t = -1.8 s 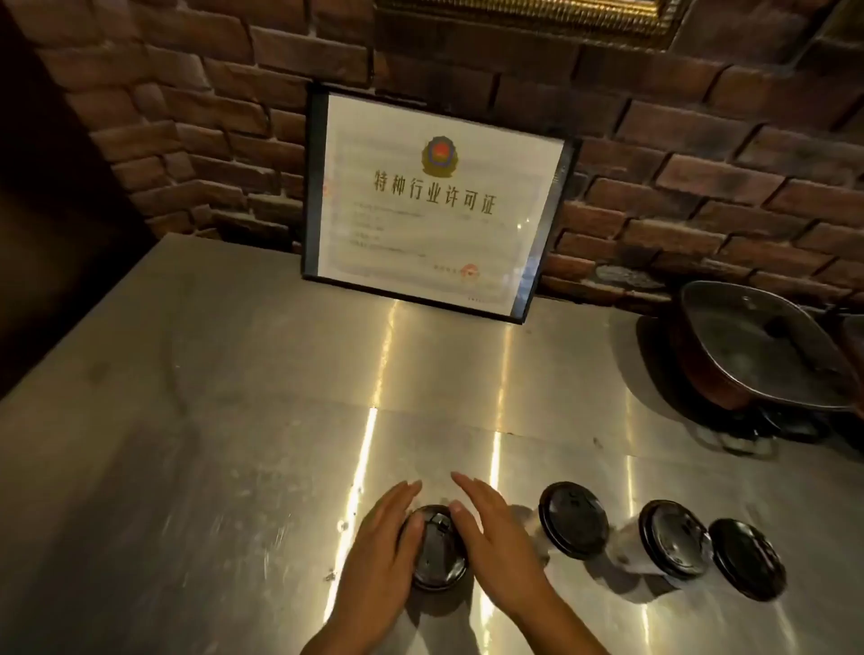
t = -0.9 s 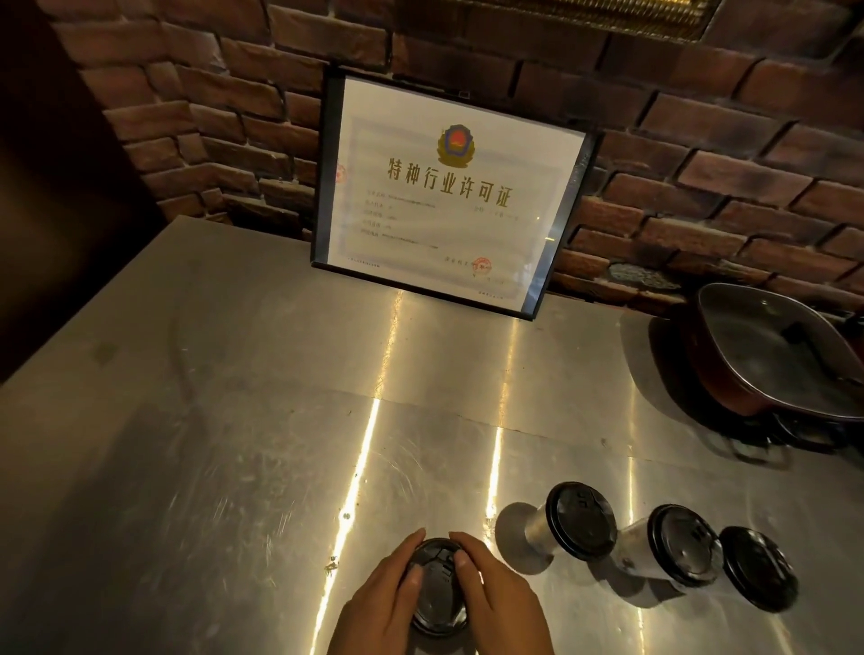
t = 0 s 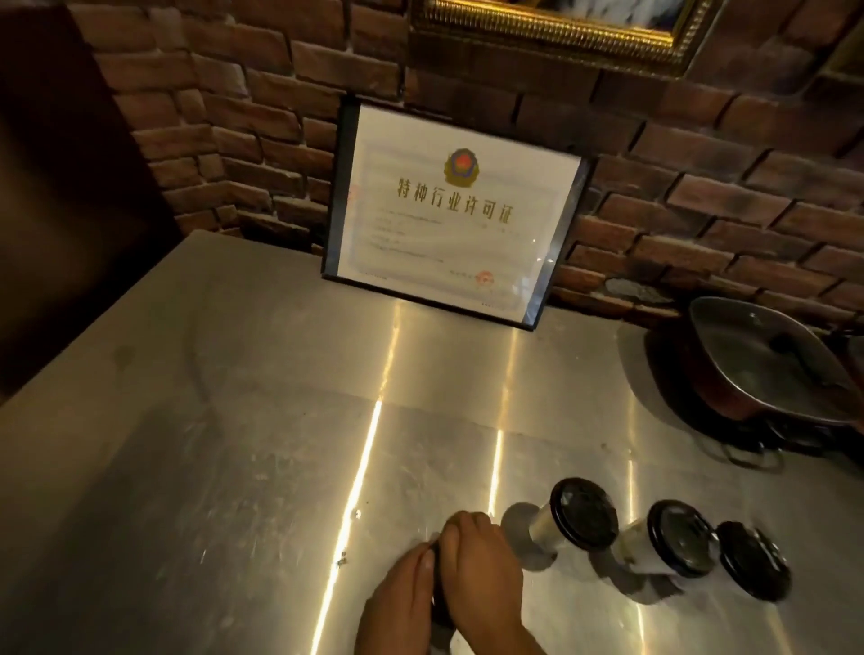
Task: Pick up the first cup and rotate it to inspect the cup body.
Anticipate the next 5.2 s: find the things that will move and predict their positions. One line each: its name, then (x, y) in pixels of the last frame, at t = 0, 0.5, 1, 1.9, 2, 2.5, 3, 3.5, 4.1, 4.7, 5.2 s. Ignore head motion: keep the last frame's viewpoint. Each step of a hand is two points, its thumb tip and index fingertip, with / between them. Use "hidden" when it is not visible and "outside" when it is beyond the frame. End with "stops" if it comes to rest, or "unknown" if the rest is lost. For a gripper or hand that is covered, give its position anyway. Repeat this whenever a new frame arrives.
white paper cup with black lid: (437, 583) (441, 592) (441, 594) (503, 490) (515, 477) (579, 495) (567, 493) (497, 476) (510, 498) (494, 499) (478, 501)
left hand: (429, 555)/(443, 543) (429, 556)/(443, 550) (427, 552)/(450, 555) (470, 468)/(466, 452) (493, 455)/(473, 441) (572, 470)/(541, 440) (492, 424)/(507, 441) (465, 431)/(449, 423) (510, 509)/(486, 418) (461, 452)/(453, 439) (425, 432)/(440, 441)
right hand: (445, 532)/(441, 542) (451, 531)/(443, 537) (440, 521)/(439, 532) (541, 440)/(509, 448) (581, 434)/(521, 434) (616, 427)/(585, 451) (640, 483)/(623, 432) (569, 425)/(531, 419) (562, 436)/(518, 455) (580, 472)/(553, 437) (551, 477)/(534, 452)

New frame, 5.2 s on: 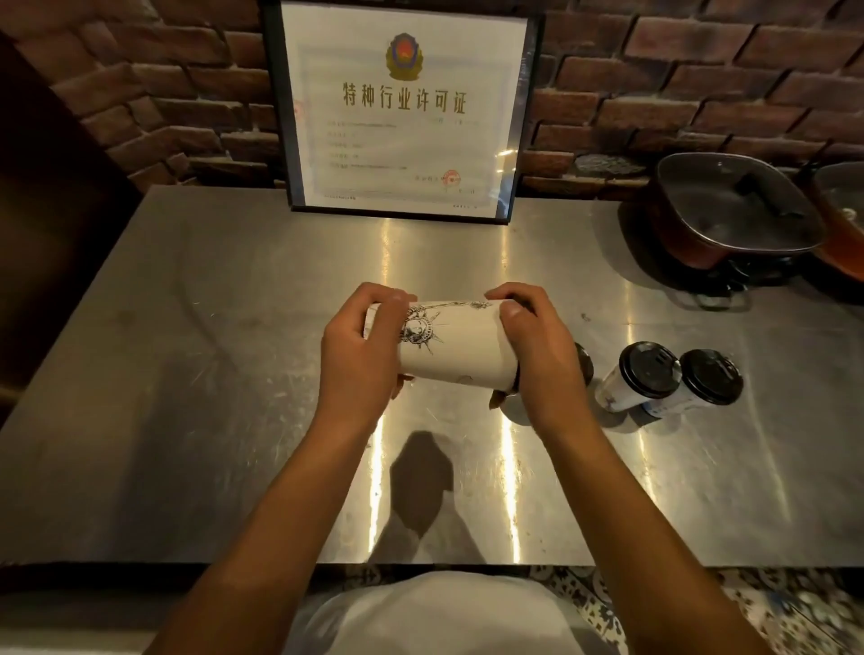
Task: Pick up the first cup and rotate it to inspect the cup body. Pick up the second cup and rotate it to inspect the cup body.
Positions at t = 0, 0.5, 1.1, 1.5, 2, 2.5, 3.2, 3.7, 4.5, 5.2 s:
white paper cup with black lid: (450, 342) (449, 338) (465, 350) (460, 347) (452, 353) (474, 343) (451, 347) (456, 345) (415, 363) (416, 385)
left hand: (396, 296)/(410, 302) (420, 300)/(412, 288) (401, 310)/(419, 315) (423, 316)/(418, 299) (391, 327)/(416, 334) (411, 311)/(426, 294) (419, 318)/(416, 305) (427, 334)/(413, 291) (396, 357)/(397, 326) (408, 328)/(399, 303)
right hand: (504, 308)/(490, 294) (500, 292)/(472, 293) (494, 340)/(500, 288) (509, 301)/(478, 315) (488, 325)/(484, 291) (533, 302)/(496, 316) (489, 328)/(480, 306) (488, 334)/(474, 323) (424, 367)/(429, 331) (473, 355)/(482, 323)

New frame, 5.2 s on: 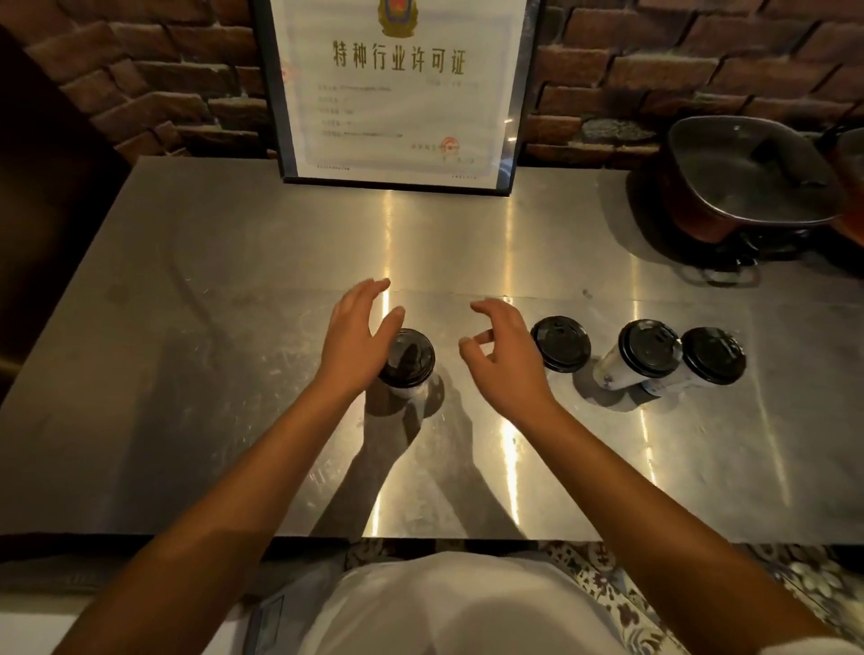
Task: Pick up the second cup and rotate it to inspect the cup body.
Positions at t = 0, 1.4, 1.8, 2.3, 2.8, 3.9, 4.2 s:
white paper cup with black lid: (558, 347) (632, 389) (605, 402) (583, 401) (615, 401) (844, 409) (849, 402)
left hand: (397, 306)/(388, 280) (545, 372)/(533, 343) (542, 389)/(535, 361) (536, 386)/(529, 360) (530, 393)/(535, 382) (625, 371)/(618, 373) (596, 366)/(595, 360)
right hand: (464, 334)/(474, 301) (573, 382)/(558, 350) (551, 356)/(529, 367) (543, 355)/(537, 372) (544, 367)/(550, 360) (685, 352)/(656, 350) (697, 348)/(668, 333)

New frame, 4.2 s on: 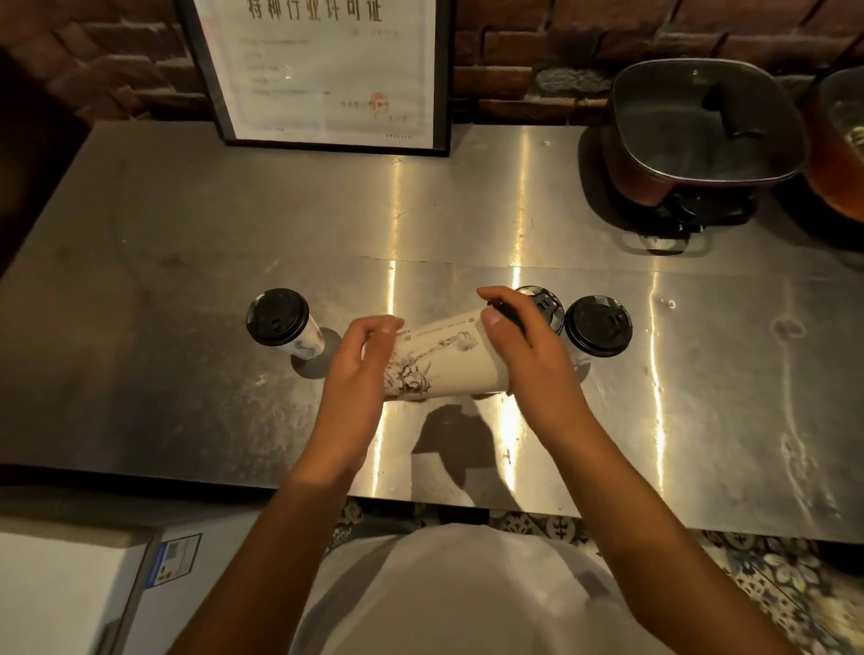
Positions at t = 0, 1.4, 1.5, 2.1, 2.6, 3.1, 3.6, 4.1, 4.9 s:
white paper cup with black lid: (445, 355) (462, 357) (462, 370) (432, 373) (460, 370) (447, 369) (417, 358) (378, 311) (375, 322)
left hand: (388, 325)/(403, 320) (428, 352)/(416, 318) (447, 363)/(420, 329) (369, 336)/(379, 335) (470, 385)/(433, 332) (406, 344)/(405, 323) (409, 371)/(383, 318) (357, 312)/(346, 272) (357, 319)/(351, 280)
right hand: (485, 309)/(477, 294) (520, 312)/(488, 315) (508, 317)/(474, 337) (495, 338)/(468, 315) (481, 338)/(485, 322) (457, 374)/(472, 316) (439, 359)/(445, 308) (387, 305)/(388, 271) (380, 317)/(388, 286)

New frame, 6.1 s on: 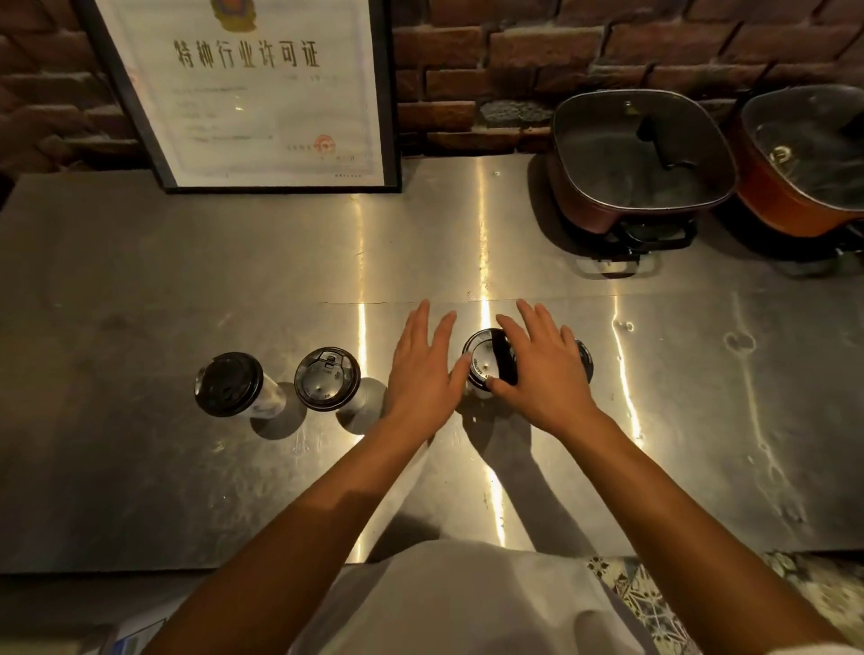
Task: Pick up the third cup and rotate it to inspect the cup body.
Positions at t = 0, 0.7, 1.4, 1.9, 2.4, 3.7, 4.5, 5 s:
white paper cup with black lid: (489, 362) (484, 361) (455, 443) (459, 464) (452, 466) (453, 472) (456, 474) (439, 452)
left hand: (468, 349)/(450, 310) (477, 355)/(474, 318) (431, 439)/(434, 408) (443, 451)/(432, 418) (439, 451)/(443, 426) (419, 453)/(443, 448) (420, 456)/(442, 464) (386, 431)/(400, 412)
right hand: (482, 373)/(500, 312) (469, 386)/(482, 329) (446, 478)/(456, 411) (454, 428)/(441, 423) (461, 420)/(437, 422) (458, 414)/(466, 425) (438, 427)/(470, 419) (459, 406)/(455, 417)

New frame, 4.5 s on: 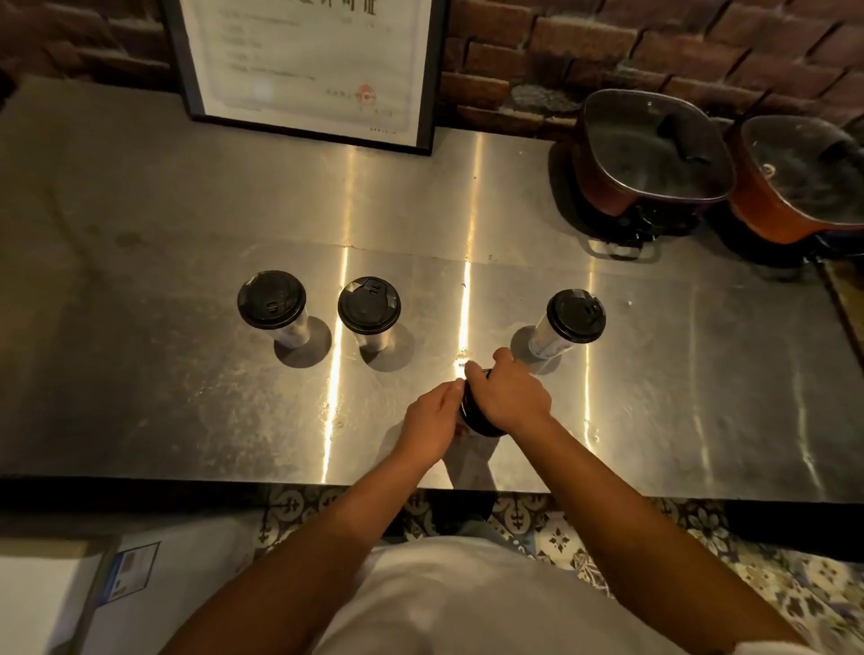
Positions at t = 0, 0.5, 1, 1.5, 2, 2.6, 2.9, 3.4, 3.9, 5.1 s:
white paper cup with black lid: (479, 406) (487, 368) (492, 354) (483, 357) (492, 366) (470, 366) (475, 367) (466, 365) (487, 379) (466, 386)
left hand: (456, 380)/(472, 392) (446, 339)/(455, 328) (485, 344)/(468, 312) (457, 317)/(459, 314) (472, 358)/(457, 319) (416, 317)/(428, 331) (433, 316)/(433, 333) (405, 325)/(429, 336) (459, 361)/(450, 333) (402, 334)/(421, 350)
right hand: (470, 360)/(495, 359) (521, 317)/(509, 333) (546, 306)/(512, 309) (537, 315)/(519, 304) (532, 322)/(503, 328) (532, 340)/(520, 316) (534, 339)/(517, 321) (519, 320)/(503, 306) (523, 332)/(501, 335) (519, 371)/(515, 339)

